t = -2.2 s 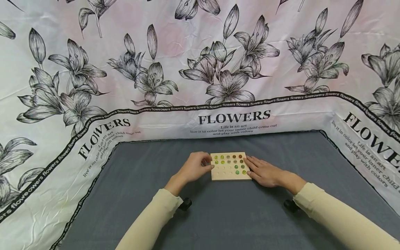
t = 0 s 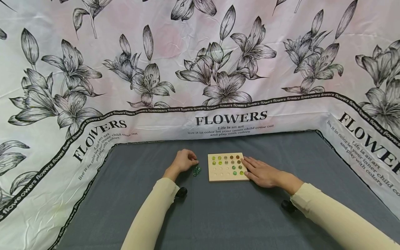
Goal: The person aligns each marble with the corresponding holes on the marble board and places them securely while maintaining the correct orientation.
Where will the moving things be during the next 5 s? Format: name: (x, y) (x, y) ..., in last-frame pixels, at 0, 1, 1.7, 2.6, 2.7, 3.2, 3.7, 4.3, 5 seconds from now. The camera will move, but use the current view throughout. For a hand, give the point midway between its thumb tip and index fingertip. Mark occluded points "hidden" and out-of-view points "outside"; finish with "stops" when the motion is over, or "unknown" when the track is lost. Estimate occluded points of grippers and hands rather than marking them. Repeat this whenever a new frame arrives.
green glass marble: (198, 165) (202, 157) (210, 159) (224, 166) (225, 167) stops
left hand: (200, 160) (206, 156) (214, 158) (228, 165) (229, 166) (229, 168) (230, 167) (223, 162) (203, 163)

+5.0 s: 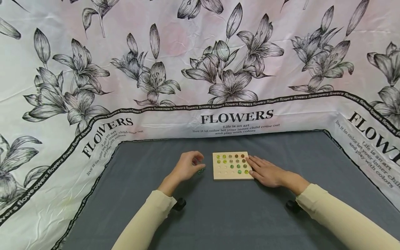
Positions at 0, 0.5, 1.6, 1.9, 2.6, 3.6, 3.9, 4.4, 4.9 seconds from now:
green glass marble: hidden (199, 173) (200, 173) (202, 173) (211, 170) (226, 171) (230, 172) stops
left hand: (208, 161) (202, 169) (204, 172) (205, 172) (215, 169) (230, 170) (234, 171) stops

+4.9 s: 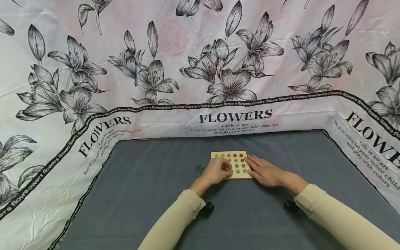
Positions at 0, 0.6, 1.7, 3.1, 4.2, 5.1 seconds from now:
green glass marble: (198, 169) hidden (198, 169) (197, 168) (207, 165) (216, 166)
left hand: (234, 171) (220, 164) (201, 167) (200, 168) (210, 164) (220, 166)

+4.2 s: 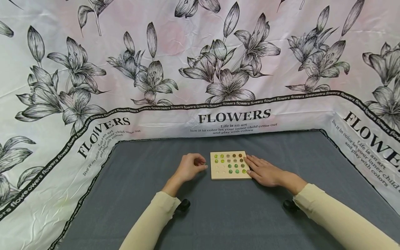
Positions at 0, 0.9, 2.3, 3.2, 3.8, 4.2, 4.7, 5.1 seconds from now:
green glass marble: (206, 165) (215, 166) (223, 166) stops
left hand: (210, 164) (220, 165) (225, 165) (206, 159) (203, 167) stops

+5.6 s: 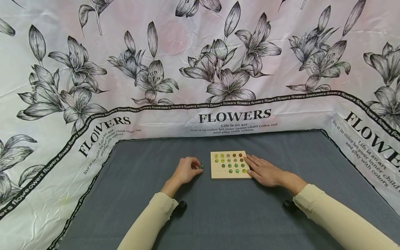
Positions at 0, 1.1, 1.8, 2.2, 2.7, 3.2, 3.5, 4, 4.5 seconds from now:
green glass marble: (202, 169) (213, 169) (221, 170) stops
left hand: (205, 168) (217, 168) (225, 170) (227, 170) (228, 171) (223, 167) (215, 165) (205, 160) (206, 161)

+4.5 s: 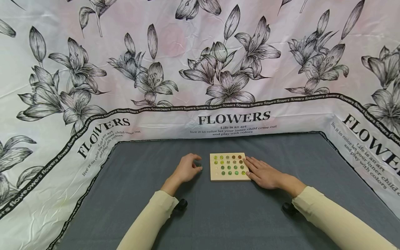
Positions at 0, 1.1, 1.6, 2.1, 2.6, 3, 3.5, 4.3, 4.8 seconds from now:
green glass marble: (199, 165) (200, 167) (199, 168) (199, 167) (206, 167) (212, 168) (216, 167) stops
left hand: (205, 163) (206, 167) (204, 168) (203, 167) (210, 166) (217, 166) (220, 167) (219, 165) (210, 164)

